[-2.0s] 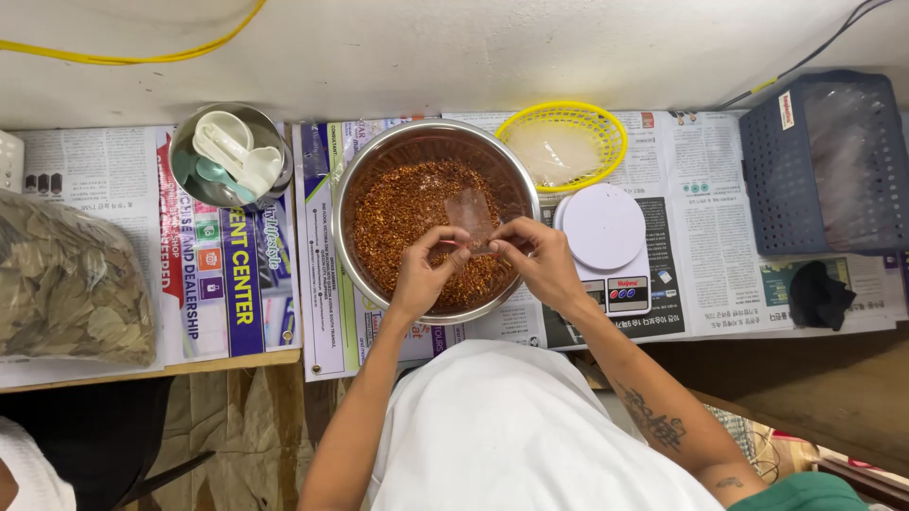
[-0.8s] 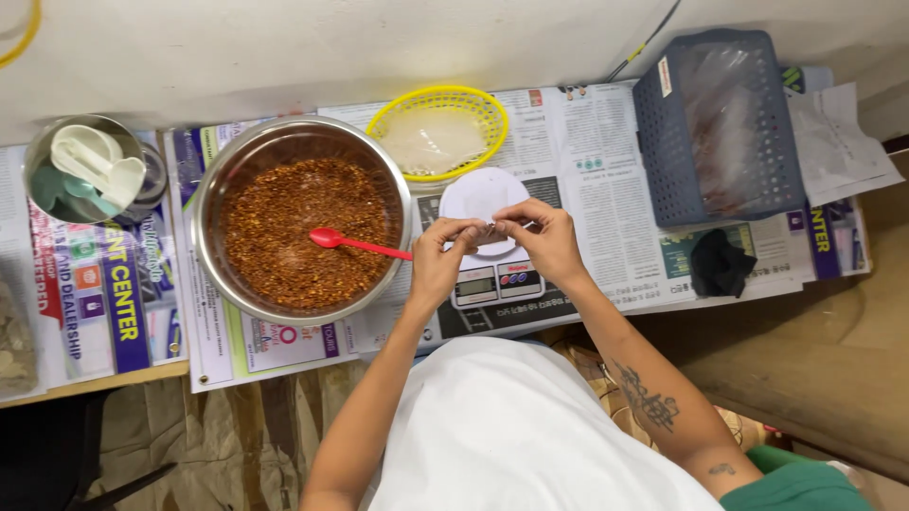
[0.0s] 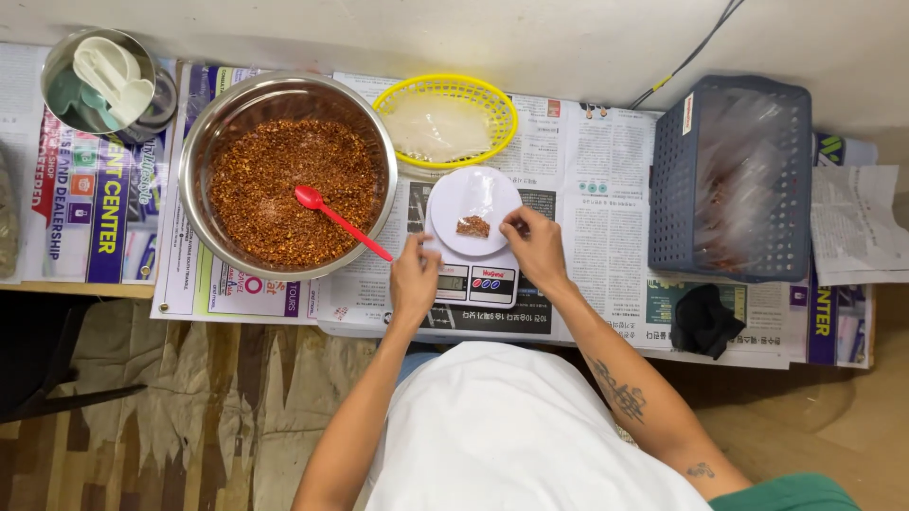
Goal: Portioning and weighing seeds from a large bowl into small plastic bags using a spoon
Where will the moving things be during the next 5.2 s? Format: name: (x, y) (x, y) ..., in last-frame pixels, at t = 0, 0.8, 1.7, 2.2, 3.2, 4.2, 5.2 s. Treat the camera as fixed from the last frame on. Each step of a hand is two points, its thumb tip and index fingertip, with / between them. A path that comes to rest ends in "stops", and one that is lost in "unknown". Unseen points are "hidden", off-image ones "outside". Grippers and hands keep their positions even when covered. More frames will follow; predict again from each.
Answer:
red plastic spoon: (344, 223) (344, 223) (344, 223) (344, 223) (381, 191) (332, 160) (364, 202)
small clear plastic bag: (476, 209) (476, 209) (478, 211) (410, 232) (228, 188) (241, 186) (229, 151)
left hand: (437, 253)/(432, 241) (432, 275)/(434, 307) (467, 225)/(451, 191) (405, 237)/(415, 223) (228, 200)/(246, 202) (246, 223)/(249, 209) (238, 182)/(254, 154)
right hand: (504, 224)/(505, 223) (546, 276)/(546, 291) (488, 215)/(504, 199) (406, 188)/(404, 182) (357, 186)/(359, 186) (284, 150)/(288, 144) (359, 202)/(361, 192)

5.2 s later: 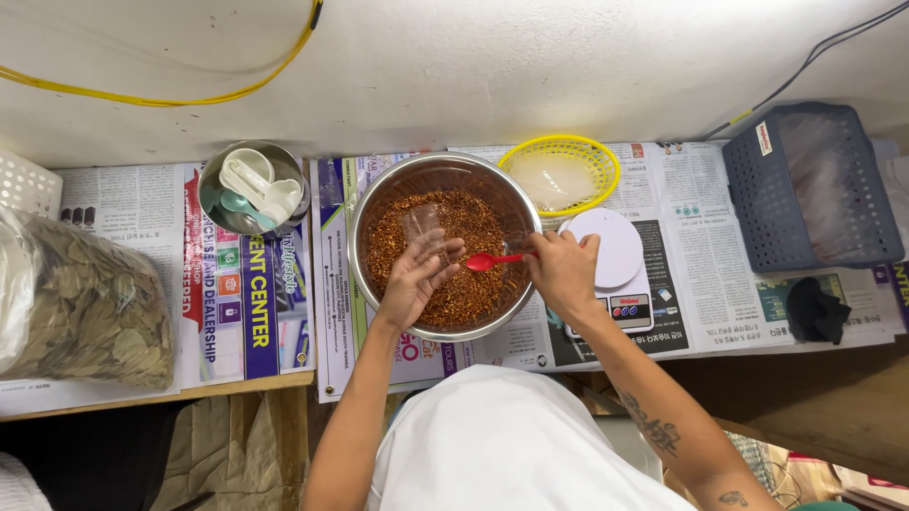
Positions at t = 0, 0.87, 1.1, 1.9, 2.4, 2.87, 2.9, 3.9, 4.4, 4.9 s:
red plastic spoon: (508, 258) (513, 255) (510, 261) (490, 279) (501, 274) (505, 274) (505, 274) (513, 275) stops
small clear plastic bag: (423, 231) (427, 240) (418, 237) (416, 241) (451, 238) (488, 243) (490, 243) (620, 242) (594, 248) (597, 246)
left hand: (438, 257)/(444, 231) (437, 258)/(432, 248) (430, 254)/(428, 242) (425, 267)/(418, 245) (450, 266)/(454, 242) (485, 268)/(483, 253) (486, 268)/(485, 255) (624, 281)/(640, 274) (590, 340)/(599, 335) (554, 371)/(553, 379)
right hand: (526, 258)/(529, 249) (536, 265)/(535, 257) (533, 269)/(524, 261) (516, 282)/(512, 279) (508, 275)/(505, 264) (503, 275)/(504, 262) (505, 275)/(506, 261) (642, 255)/(642, 247) (617, 262)/(620, 259) (700, 294)/(690, 307)

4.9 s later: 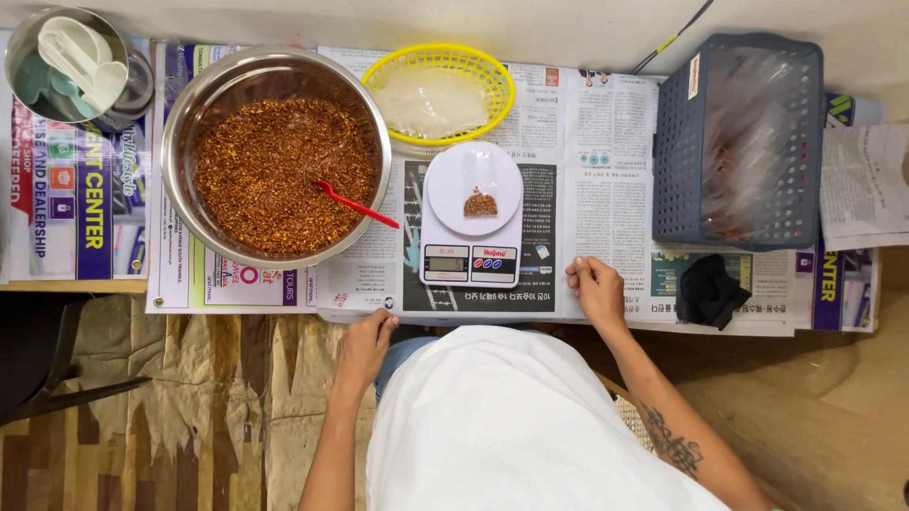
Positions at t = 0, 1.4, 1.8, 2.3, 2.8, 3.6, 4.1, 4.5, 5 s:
small clear plastic bag: (480, 190) (498, 230) (602, 252) (698, 157) hidden hidden hidden hidden hidden
small clear plastic bag: hidden hidden hidden hidden hidden hidden hidden (478, 96) (474, 172)
left hand: (390, 318)/(394, 326) (496, 241)/(495, 219) (583, 266)/(587, 248) (585, 266)/(587, 265) (596, 250)/(597, 243) (432, 114)/(439, 84) (444, 122)/(454, 88) (507, 126)/(473, 71) (467, 188)/(469, 183)
right hand: (579, 260)/(567, 272) (504, 235)/(508, 227) (618, 252)/(619, 247) (703, 164)/(702, 169) (743, 156)/(772, 135) (482, 116)/(475, 100) (468, 101)/(467, 95) (485, 90)/(486, 70) (470, 172)/(471, 141)

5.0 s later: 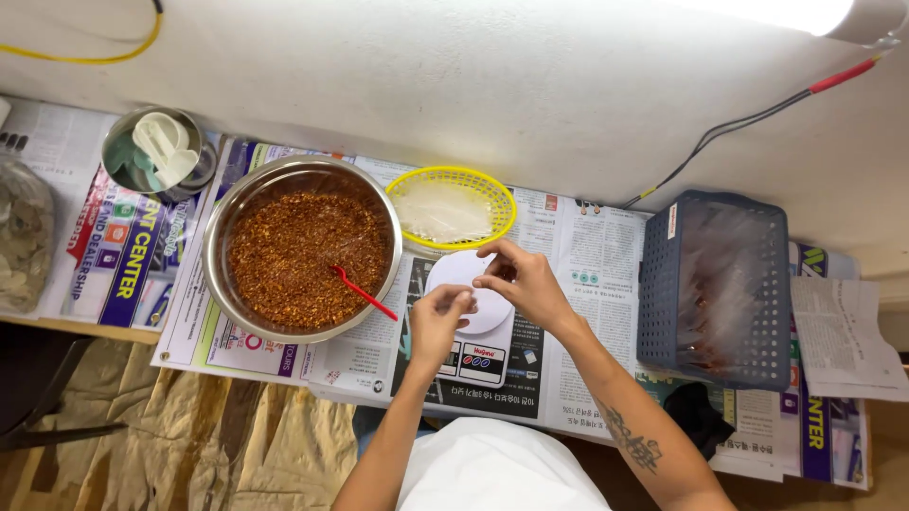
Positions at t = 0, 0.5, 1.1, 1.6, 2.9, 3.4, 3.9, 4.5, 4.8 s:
red plastic spoon: (364, 294) (364, 294) (364, 294) (364, 294) (356, 239) (356, 217) (297, 256) (333, 256) (364, 219)
small clear plastic bag: (477, 282) (405, 319) (268, 295) (268, 303) (234, 258) (233, 250) (220, 249) (194, 245) (194, 245)
left hand: (470, 295)/(472, 290) (375, 326)/(398, 324) (296, 308)/(297, 302) (301, 314)/(300, 311) (239, 264)/(247, 271) (240, 266)/(242, 252) (234, 264)/(236, 249) (208, 252)/(217, 239) (211, 254)/(217, 244)
right hand: (474, 283)/(478, 256) (418, 305)/(414, 297) (272, 302)/(270, 278) (256, 304)/(264, 294) (362, 232)/(355, 238) (369, 218)/(367, 218) (308, 256)/(301, 256) (347, 262)/(342, 257) (376, 231)/(377, 234)

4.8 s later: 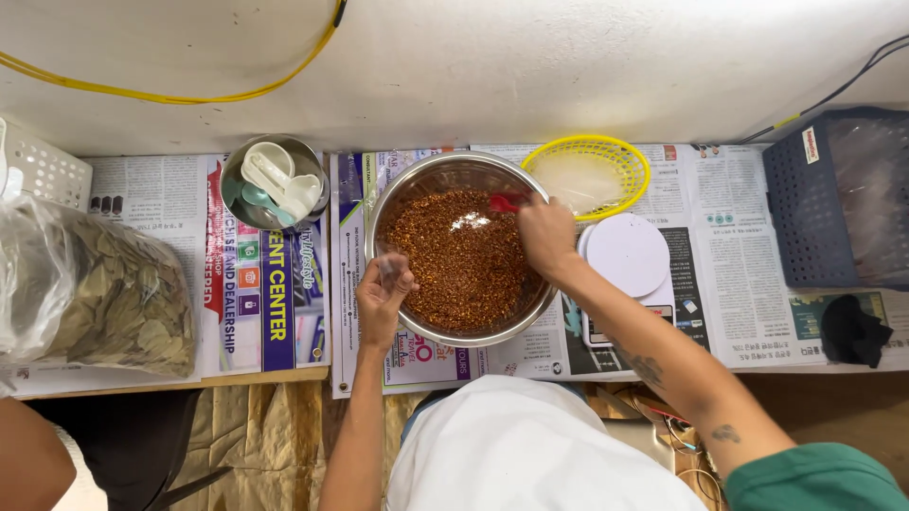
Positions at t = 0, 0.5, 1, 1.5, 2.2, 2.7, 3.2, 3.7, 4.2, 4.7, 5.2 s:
red plastic spoon: (517, 207) (475, 269) (489, 259) (504, 249) (505, 256) (500, 238) (515, 234) (489, 212) (487, 237) (493, 286) (532, 242)
right hand: (533, 217)/(531, 219) (494, 267)/(491, 275) (473, 282)/(467, 287) (523, 246)/(517, 251) (522, 243)/(524, 249) (521, 230)/(515, 240) (526, 221)/(523, 225) (498, 205)/(499, 207) (495, 234)/(495, 233) (496, 279)/(502, 283) (545, 221)/(546, 228)

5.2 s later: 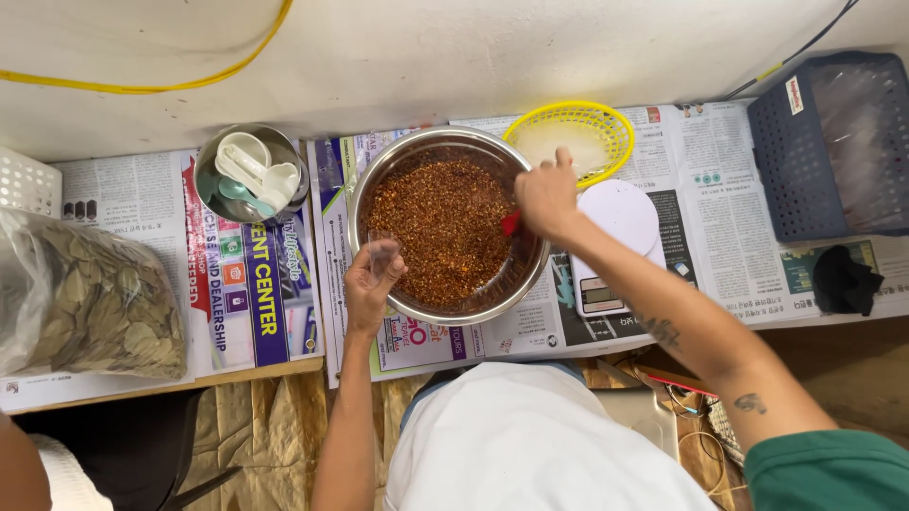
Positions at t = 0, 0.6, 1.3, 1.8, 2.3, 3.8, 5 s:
red plastic spoon: (520, 214) (512, 172) (498, 226) (525, 194) (490, 202) (528, 243) (528, 243)
small clear plastic bag: (382, 254) (380, 255) (399, 249) (435, 245) (433, 239) (488, 211) (629, 228)
left hand: (402, 259)/(398, 244) (401, 260)/(397, 244) (421, 259)/(411, 244) (453, 265)/(437, 245) (452, 258)/(446, 240) (486, 235)/(486, 224) (618, 231)/(621, 223)
right hand: (532, 191)/(533, 199) (526, 160)/(522, 159) (497, 225)/(495, 222) (539, 194)/(536, 187) (499, 194)/(501, 197) (494, 237)/(498, 219) (640, 225)/(643, 212)

